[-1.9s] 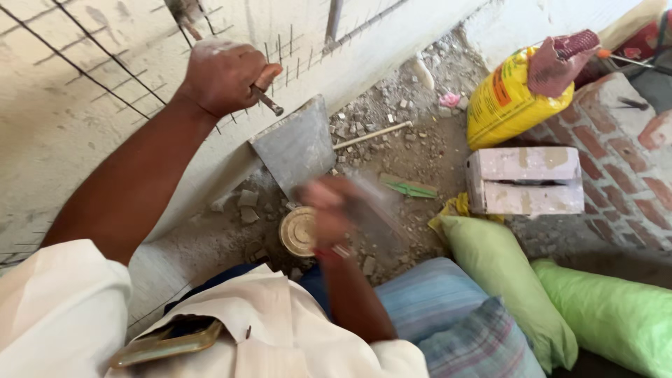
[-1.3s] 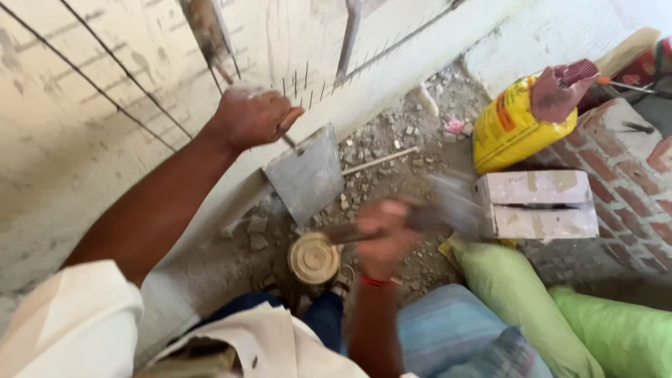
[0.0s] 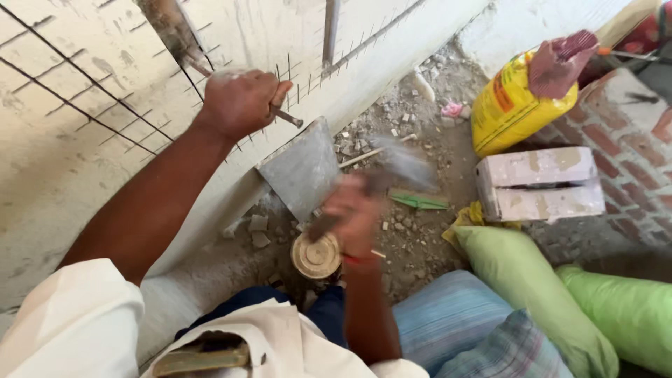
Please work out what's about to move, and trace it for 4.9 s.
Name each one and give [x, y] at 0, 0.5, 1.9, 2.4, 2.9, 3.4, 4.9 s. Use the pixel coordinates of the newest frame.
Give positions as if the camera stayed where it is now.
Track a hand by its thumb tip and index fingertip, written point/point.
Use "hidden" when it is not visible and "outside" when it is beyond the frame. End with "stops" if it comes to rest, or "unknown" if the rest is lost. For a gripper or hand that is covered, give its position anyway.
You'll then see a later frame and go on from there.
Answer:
steel hammer with dark handle: [376, 183] [442, 203] [463, 218] [490, 256] [484, 262] [416, 239] [297, 156]
left hand: [288, 85]/[266, 96] [287, 90]/[266, 100] [281, 96]/[259, 106] [277, 96]/[263, 104] [279, 94]/[258, 103] [281, 92]/[259, 102] [272, 76]/[256, 83]
right hand: [360, 189]/[355, 186] [407, 202]/[400, 213] [404, 215]/[396, 219] [433, 225]/[421, 222] [416, 222]/[406, 230] [365, 203]/[358, 210] [286, 176]/[293, 184]

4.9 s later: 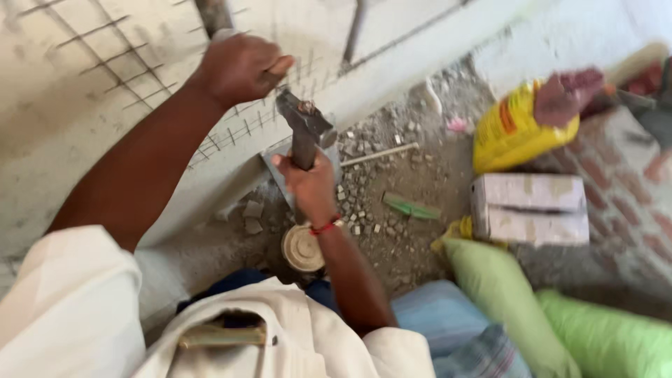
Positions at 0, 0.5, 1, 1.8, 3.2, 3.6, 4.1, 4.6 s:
steel hammer with dark handle: [304, 145] [362, 143] [501, 170] [453, 143] [565, 233] [560, 205] [402, 171] [290, 189]
thin metal chisel: [257, 69] [264, 69] [268, 69] [267, 65] [274, 59] [273, 56] [262, 61] [215, 61]
left hand: [292, 64]/[275, 68] [292, 63]/[269, 73] [294, 65]/[278, 69] [292, 62]/[280, 65] [296, 39]/[278, 55] [295, 37]/[276, 54] [281, 72]/[250, 40] [268, 182]/[262, 157]
right hand: [291, 163]/[297, 172] [334, 158]/[338, 162] [421, 167]/[412, 163] [359, 158]/[356, 146] [458, 193]/[447, 177] [454, 173]/[453, 173] [377, 180]/[385, 180] [288, 215]/[295, 207]

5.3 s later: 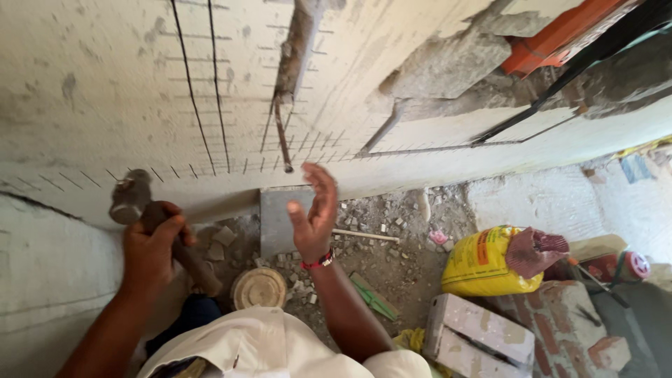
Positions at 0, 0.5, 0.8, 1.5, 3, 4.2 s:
steel hammer with dark handle: [155, 220] [19, 109] [29, 109] [31, 120] [38, 199] [271, 251]
thin metal chisel: [281, 134] [281, 121] [314, 58] [313, 136] [313, 130] [281, 226]
left hand: [180, 214]/[177, 208] [35, 89]/[29, 81] [38, 96]/[32, 92] [44, 102]/[46, 110] [82, 202]/[69, 204] [289, 262]/[291, 254]
right hand: [295, 194]/[312, 163] [310, 135]/[290, 124] [348, 70]/[318, 55] [324, 105]/[307, 113] [353, 116]/[329, 122] [285, 286]/[299, 253]

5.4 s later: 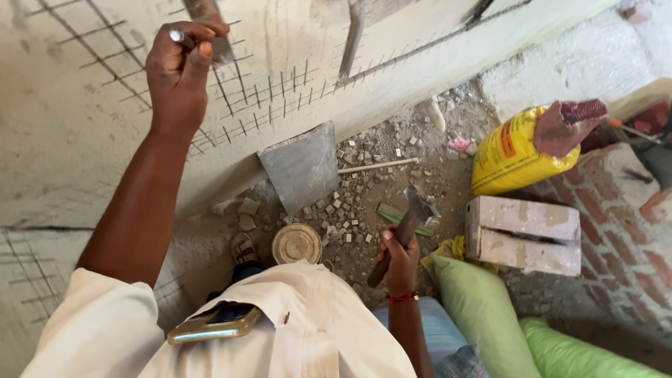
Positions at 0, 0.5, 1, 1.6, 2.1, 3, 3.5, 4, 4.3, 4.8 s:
steel hammer with dark handle: [404, 231] [420, 241] [423, 242] [433, 246] [432, 245] [432, 245] [433, 245] [428, 238] [423, 238] [420, 237]
thin metal chisel: [189, 42] [211, 55] [198, 54] [203, 64] [198, 57] [193, 31] [199, 37] [197, 64] [204, 50] [211, 50]
left hand: [210, 45]/[210, 41] [215, 58]/[231, 54] [212, 62]/[226, 69] [210, 67]/[225, 72] [204, 59]/[218, 66] [213, 34]/[216, 29] [219, 31]/[218, 29] [226, 51]/[214, 56] [228, 41]/[236, 33] [235, 38]/[242, 37]
right hand: [388, 234]/[390, 229] [407, 238]/[409, 234] [413, 237]/[414, 235] [422, 243]/[420, 244] [422, 242]/[419, 246] [423, 240]/[420, 246] [423, 240]/[422, 244] [419, 235]/[416, 237] [413, 234]/[411, 237] [408, 235]/[407, 235]

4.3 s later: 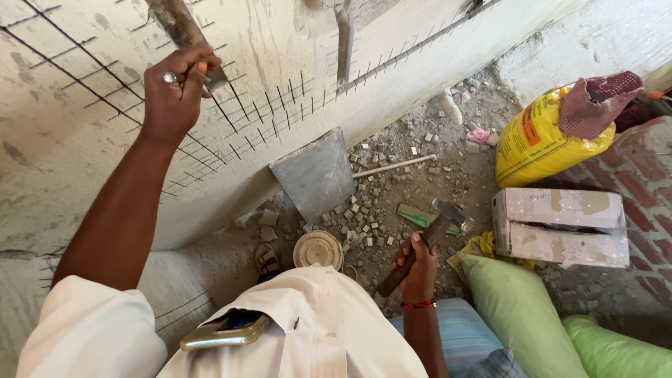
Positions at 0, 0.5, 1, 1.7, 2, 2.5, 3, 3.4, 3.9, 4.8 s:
steel hammer with dark handle: [428, 239] [425, 238] [409, 229] [386, 219] [382, 227] [350, 195] [344, 194] [355, 199] [308, 179] [392, 198]
thin metal chisel: [185, 78] [191, 77] [203, 97] [237, 110] [241, 120] [236, 107] [240, 104] [238, 106] [226, 98] [237, 104]
left hand: [206, 66]/[213, 57] [211, 62]/[220, 60] [223, 82]/[226, 70] [262, 105]/[264, 91] [273, 119]/[265, 126] [268, 95]/[254, 101] [268, 92]/[257, 96] [267, 101]/[256, 104] [246, 82]/[246, 84] [274, 99]/[263, 105]
right hand: [417, 236]/[415, 239] [412, 237]/[412, 236] [395, 232]/[395, 230] [369, 232]/[372, 225] [366, 238]/[368, 232] [329, 212]/[332, 197] [299, 181]/[299, 163] [294, 168]/[296, 160] [276, 166]/[276, 172] [364, 199]/[373, 201]

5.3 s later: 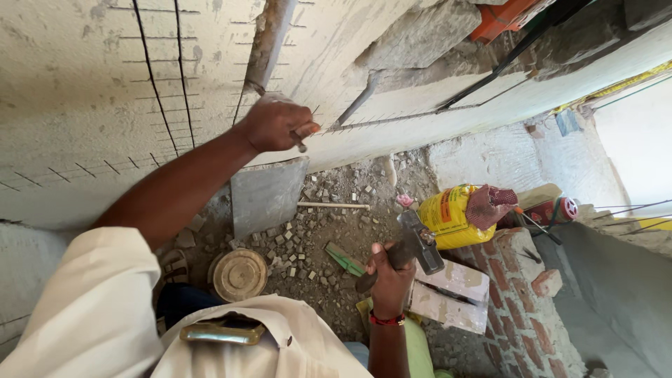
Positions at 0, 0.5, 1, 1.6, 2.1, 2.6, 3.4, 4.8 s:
steel hammer with dark handle: [403, 252] [398, 254] [382, 245] [481, 258] [480, 276] [440, 262] [396, 244] [397, 260]
thin metal chisel: [278, 118] [278, 121] [281, 116] [283, 116] [285, 117] [283, 112] [275, 140] [276, 121]
left hand: [318, 130]/[301, 129] [315, 130]/[298, 129] [314, 120]/[296, 123] [313, 110]/[299, 114] [313, 111]/[300, 113] [312, 108]/[297, 113] [311, 154]/[298, 152] [310, 133]/[294, 135]
right hand: [376, 247]/[381, 250] [373, 249]/[378, 253] [360, 243]/[367, 246] [445, 240]/[434, 237] [398, 248]/[392, 220] [391, 233]/[381, 208] [366, 230]/[372, 236] [371, 250]/[375, 254]

